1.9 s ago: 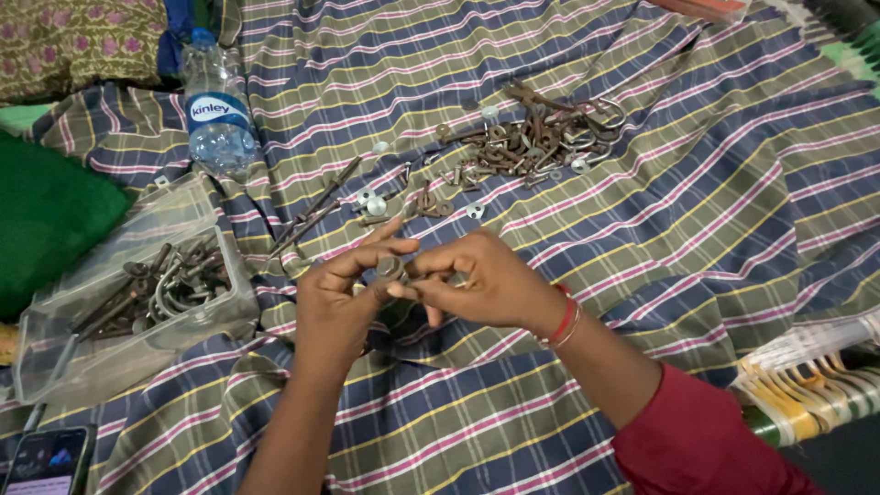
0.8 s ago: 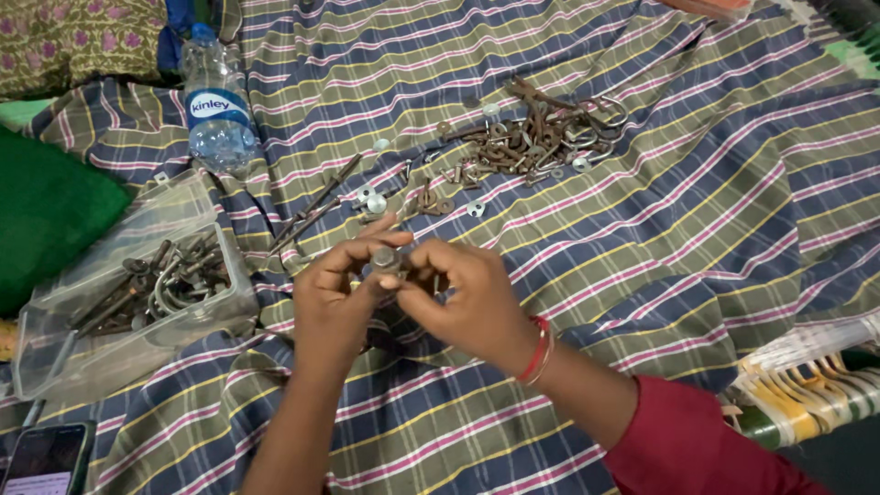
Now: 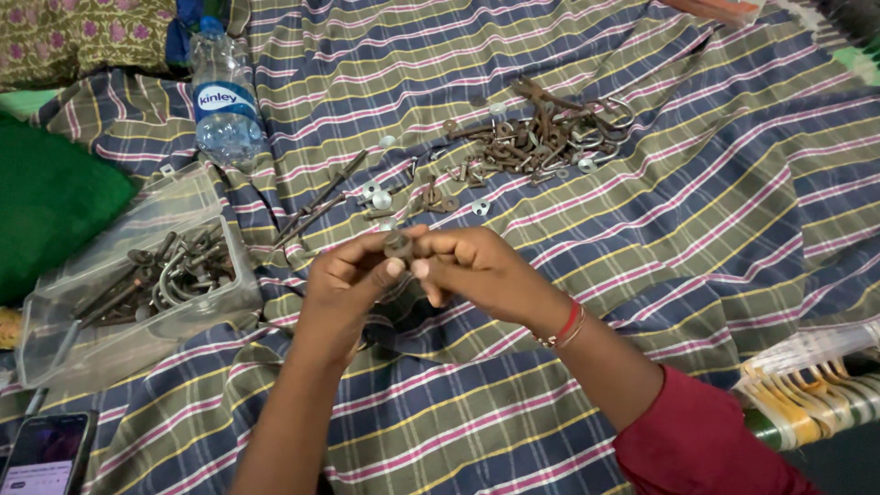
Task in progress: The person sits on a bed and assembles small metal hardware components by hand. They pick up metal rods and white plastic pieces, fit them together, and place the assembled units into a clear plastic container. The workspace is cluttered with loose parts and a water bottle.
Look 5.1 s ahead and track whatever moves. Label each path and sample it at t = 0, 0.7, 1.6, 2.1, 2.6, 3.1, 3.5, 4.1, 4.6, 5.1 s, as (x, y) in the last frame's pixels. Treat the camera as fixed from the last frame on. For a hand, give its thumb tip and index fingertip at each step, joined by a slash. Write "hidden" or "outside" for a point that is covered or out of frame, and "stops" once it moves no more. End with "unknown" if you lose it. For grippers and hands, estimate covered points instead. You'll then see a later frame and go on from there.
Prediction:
left hand: (400, 263)/(409, 238) (393, 252)/(413, 263) (404, 259)/(410, 250) (389, 251)/(400, 230) (412, 265)/(418, 245) (394, 273)/(396, 247) (399, 263)/(402, 237) (409, 268)/(407, 252) (391, 261)/(390, 245) (391, 262)/(387, 245)
right hand: (418, 268)/(404, 275) (415, 251)/(411, 274) (419, 268)/(432, 263) (411, 259)/(398, 275) (413, 282)/(423, 277) (410, 276)/(394, 279) (411, 279)/(404, 267) (409, 276)/(423, 268) (406, 263)/(392, 269) (410, 275)/(388, 278)

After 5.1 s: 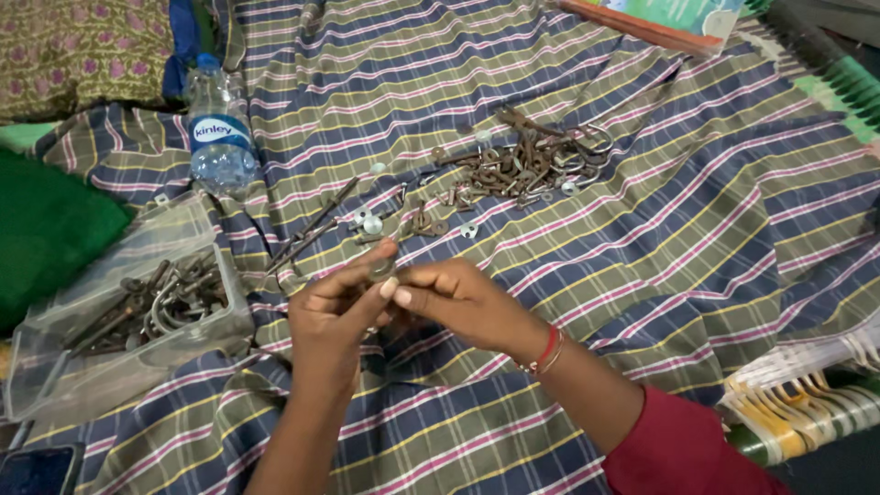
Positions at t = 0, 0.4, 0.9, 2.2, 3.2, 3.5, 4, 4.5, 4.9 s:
thick steel bolt with nut: (382, 272) (387, 282) (400, 285) (379, 272) (145, 249) (85, 280) hidden hidden hidden
left hand: (383, 287)/(379, 271) (394, 296)/(388, 275) (409, 303)/(397, 282) (386, 288)/(380, 261) (125, 249)/(134, 239) outside/(71, 261) outside/(29, 281) (73, 251)/(109, 251) (234, 242)/(244, 245)
right hand: (401, 300)/(380, 303) (398, 310)/(400, 298) (407, 309)/(428, 301) (393, 309)/(390, 275) (443, 229)/(357, 293) (443, 231)/(361, 290) (435, 230)/(366, 281) (392, 319)/(389, 302) (398, 349)/(386, 318)

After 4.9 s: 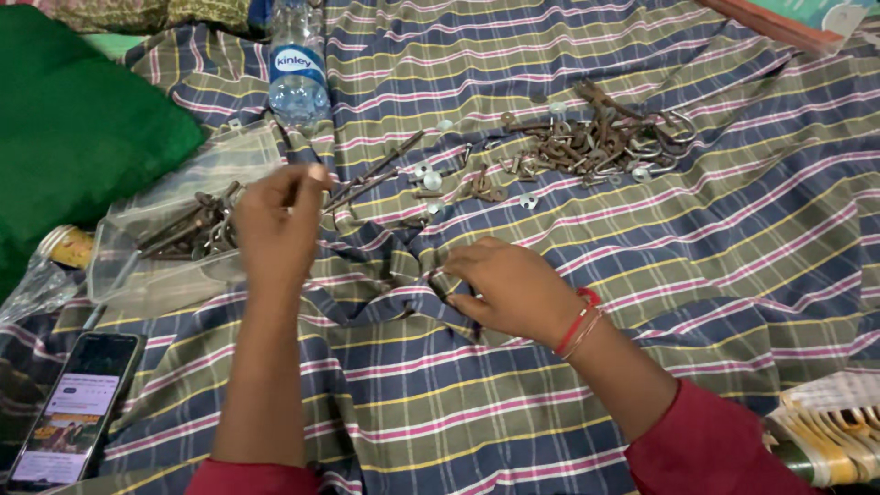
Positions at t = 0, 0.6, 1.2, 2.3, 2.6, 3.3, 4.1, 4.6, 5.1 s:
small rusty nut: hidden hidden hidden (455, 243) (458, 246) (463, 251) (466, 254) (446, 239) (433, 232)
left hand: (318, 170)/(324, 176) (430, 257)/(418, 212) (405, 243)/(417, 223) (449, 238)/(448, 237) (452, 241)/(451, 238) (456, 246)/(459, 243) (460, 254)/(459, 253) (438, 223)/(445, 224) (433, 214)/(439, 210)
right hand: (455, 302)/(447, 271) (457, 302)/(449, 272) (458, 301)/(450, 270) (450, 264)/(453, 223) (448, 270)/(459, 237) (445, 276)/(467, 248) (458, 274)/(468, 249) (484, 244)/(503, 204) (572, 202)/(569, 172)

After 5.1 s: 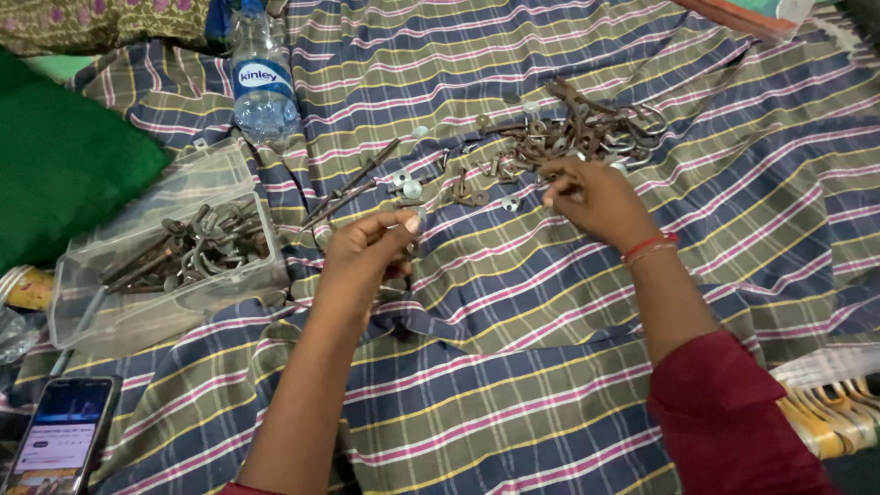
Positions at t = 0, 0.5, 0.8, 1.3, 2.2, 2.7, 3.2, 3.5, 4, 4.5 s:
small rusty nut: (413, 245) (414, 237) (413, 237) (419, 228) (425, 229) (423, 228) (420, 228) (413, 222) (433, 229) (431, 237)
long rusty bolt: hidden hidden hidden hidden (521, 191) (523, 209) (460, 232) (452, 238) (454, 238) (474, 211)
left hand: (412, 227)/(417, 222) (405, 227)/(412, 213) (403, 226)/(410, 212) (404, 227)/(408, 209) (410, 235)/(408, 216) (410, 234)/(406, 216) (409, 235)/(407, 218) (403, 232)/(399, 218) (426, 244)/(422, 226) (430, 246)/(431, 226)
right hand: (549, 203)/(543, 173) (550, 191)/(555, 162) (544, 185)/(559, 163) (531, 183)/(549, 183) (538, 193)/(550, 171) (525, 213)/(521, 198) (465, 240)/(468, 224) (456, 252)/(463, 237) (460, 258)/(434, 198) (475, 212)/(481, 171)

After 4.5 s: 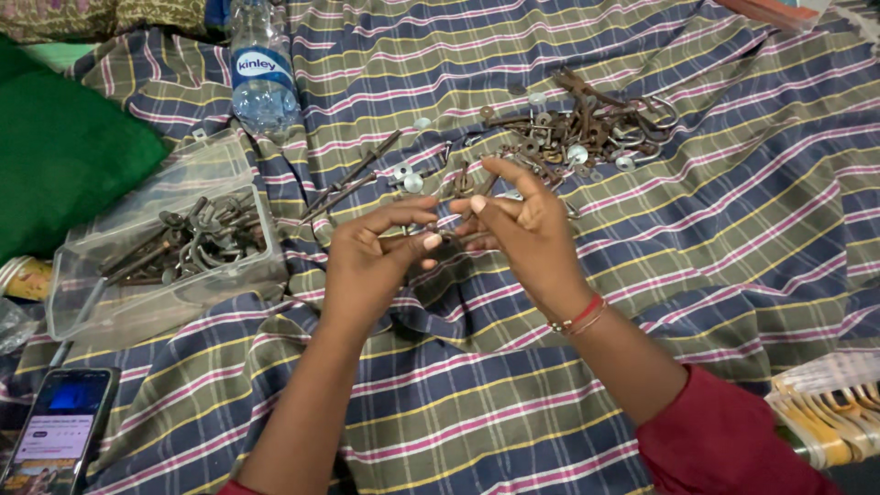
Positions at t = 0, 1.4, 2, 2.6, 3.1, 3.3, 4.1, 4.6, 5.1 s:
small rusty nut: (433, 230) (431, 224) (423, 215) (428, 219) (427, 229) hidden hidden hidden (407, 232)
long rusty bolt: (477, 203) (437, 258) (441, 232) (461, 234) (456, 240) (455, 244) (505, 195) (465, 213) (467, 213)
left hand: (433, 239)/(433, 218) (424, 232)/(421, 218) (414, 223)/(412, 198) (417, 228)/(422, 207) (433, 250)/(428, 192) (413, 260)/(430, 185) (413, 273)/(414, 184) (403, 276)/(406, 190) (405, 248)/(402, 168)
right hand: (479, 204)/(485, 163) (446, 246)/(422, 202) (454, 246)/(445, 198) (469, 227)/(451, 193) (461, 232)/(450, 195) (448, 255)/(431, 238) (489, 201)/(486, 186) (494, 261)/(479, 233) (496, 265)/(484, 237)

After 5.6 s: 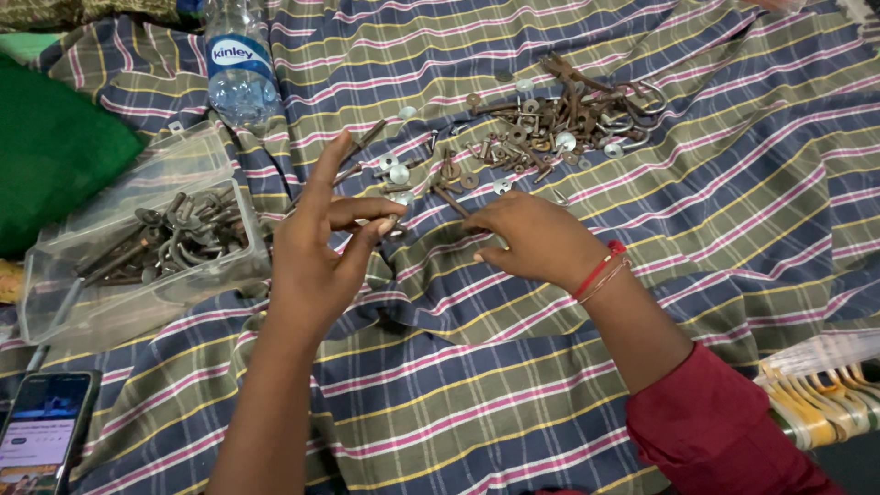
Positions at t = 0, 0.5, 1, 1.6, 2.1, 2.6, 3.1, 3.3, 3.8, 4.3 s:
small rusty nut: (395, 228) (394, 222) (395, 224) (395, 225) (407, 242) (389, 238) (400, 247) (405, 245) hidden hidden
dark rusty bolt: hidden hidden hidden hidden hidden hidden hidden (587, 85) (455, 194) (272, 183)
left hand: (385, 220)/(340, 133) (384, 225)/(341, 132) (388, 227)/(350, 136) (391, 229)/(357, 142) (407, 251)/(390, 170) (390, 252)/(405, 204) (404, 256)/(408, 243) (406, 259)/(411, 240) (427, 232)/(421, 181) (261, 178)/(270, 167)
right hand: (484, 254)/(469, 226) (482, 256)/(468, 225) (482, 257)/(470, 228) (485, 255)/(467, 225) (485, 257)/(467, 228) (542, 153)/(544, 127) (568, 93)/(573, 72) (575, 95)/(588, 82) (503, 188)/(499, 174) (519, 161)/(509, 152)

